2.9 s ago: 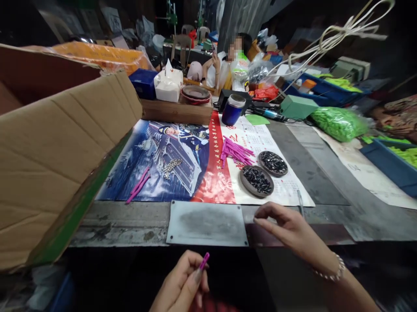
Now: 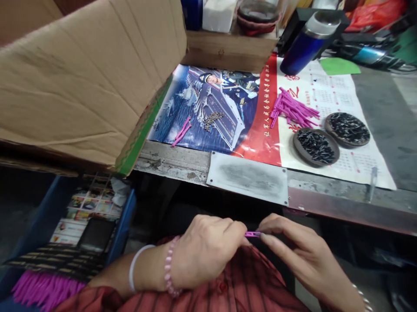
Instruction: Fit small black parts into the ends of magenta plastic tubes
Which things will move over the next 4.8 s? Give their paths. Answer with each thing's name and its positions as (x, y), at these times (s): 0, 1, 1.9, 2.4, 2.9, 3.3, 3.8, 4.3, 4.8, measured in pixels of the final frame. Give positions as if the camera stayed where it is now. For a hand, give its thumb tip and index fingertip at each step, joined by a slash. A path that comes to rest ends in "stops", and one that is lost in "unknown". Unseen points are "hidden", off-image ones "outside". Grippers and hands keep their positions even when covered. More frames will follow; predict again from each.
magenta plastic tube: (251, 234) (227, 222) hidden hidden hidden (250, 204) (246, 208) (252, 215) (245, 214)
left hand: (251, 238)/(240, 243) (224, 223)/(230, 225) unknown
right hand: (261, 234)/(263, 242) (231, 216)/(237, 231) (202, 132)/(206, 130) (227, 192)/(222, 193) (256, 210)/(247, 209) (271, 214)/(258, 205) (259, 214)/(255, 213) (255, 219)/(253, 215) (247, 216)/(246, 217)

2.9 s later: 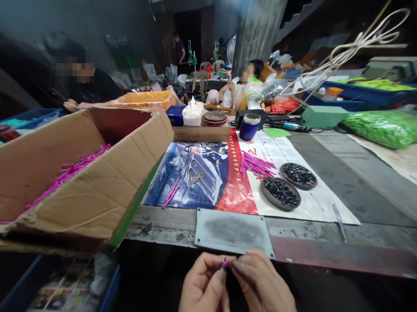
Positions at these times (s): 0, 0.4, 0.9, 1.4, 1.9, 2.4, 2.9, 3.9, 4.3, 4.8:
magenta plastic tube: hidden (233, 265) (232, 270) (238, 278) (232, 278) hidden hidden (235, 278) stops
right hand: (239, 271)/(232, 271) (251, 273)/(243, 265) (241, 275)/(239, 275) (242, 282)/(240, 279) (233, 280)/(234, 282) (236, 282)/(235, 296) (223, 284)/outside (233, 279)/(232, 296) (238, 277)/(235, 296) (237, 278)/(233, 299)

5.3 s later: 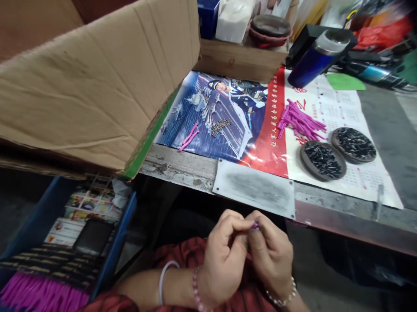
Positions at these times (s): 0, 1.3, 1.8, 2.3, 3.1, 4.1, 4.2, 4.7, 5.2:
left hand: (247, 230)/(257, 233) (247, 229)/(258, 231) (251, 227)/(257, 233) (250, 228)/(260, 228) (253, 228)/(262, 229) (250, 227)/(256, 229) (250, 226)/(257, 230) (245, 225)/(253, 224) (245, 226)/(255, 229)
right hand: (252, 222)/(249, 243) (255, 223)/(260, 232) (260, 219)/(256, 234) (265, 212)/(258, 237) (274, 224)/(259, 243) (256, 221)/(250, 231) (260, 220)/(254, 237) (263, 213)/(252, 240) (257, 213)/(293, 198)

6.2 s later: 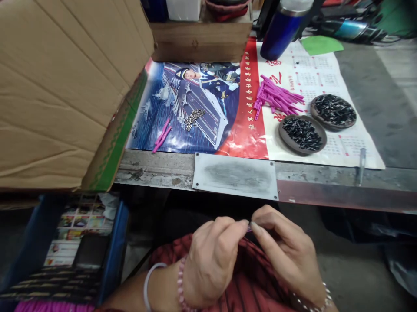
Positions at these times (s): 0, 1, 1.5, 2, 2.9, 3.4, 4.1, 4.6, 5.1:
magenta plastic tube: (248, 227) (229, 201) hidden hidden (232, 210) (237, 222) (236, 223) (235, 222) (234, 220)
left hand: (231, 234)/(244, 223) (218, 202)/(229, 201) (234, 177)/(241, 182) (217, 176)/(226, 181) (232, 213)/(230, 208) (233, 225)/(236, 221) (226, 229)/(235, 228) (226, 229)/(235, 227) (228, 225)/(235, 222)
right hand: (253, 224)/(256, 238) (247, 203)/(233, 235) (224, 213)/(229, 229) (224, 214)/(220, 221) (234, 210)/(230, 213) (236, 211)/(241, 233) (238, 223)/(234, 224) (238, 221)/(236, 224) (242, 215)/(236, 220)

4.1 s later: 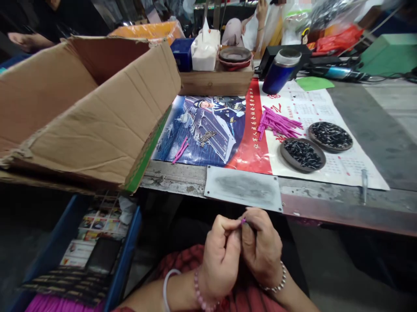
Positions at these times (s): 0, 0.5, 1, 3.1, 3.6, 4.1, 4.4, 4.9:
magenta plastic tube: (244, 222) (242, 222) (242, 222) (181, 155) (184, 148) stops
left hand: (235, 229)/(243, 229) (235, 229)/(243, 227) (236, 227)/(242, 224) (168, 164)/(173, 156) (179, 152)/(180, 145) (192, 135)/(190, 127) (251, 126)/(254, 123) (252, 124)/(249, 121)

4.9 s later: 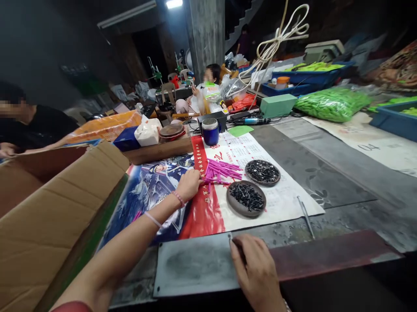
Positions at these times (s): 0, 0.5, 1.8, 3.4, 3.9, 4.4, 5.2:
magenta plastic tube: (207, 181) (190, 188) hidden hidden hidden outside outside
magenta plastic tube: hidden (197, 207) (189, 193) hidden hidden hidden hidden
small black part: hidden hidden hidden hidden hidden (242, 229) outside
left hand: (203, 181)/(201, 178) (179, 190)/(178, 192) unknown
right hand: (235, 243)/(231, 245) (229, 248)/(232, 246) (186, 201)/(190, 198) (253, 215)/(252, 213) (251, 215)/(251, 215) (240, 231)/(244, 236) outside

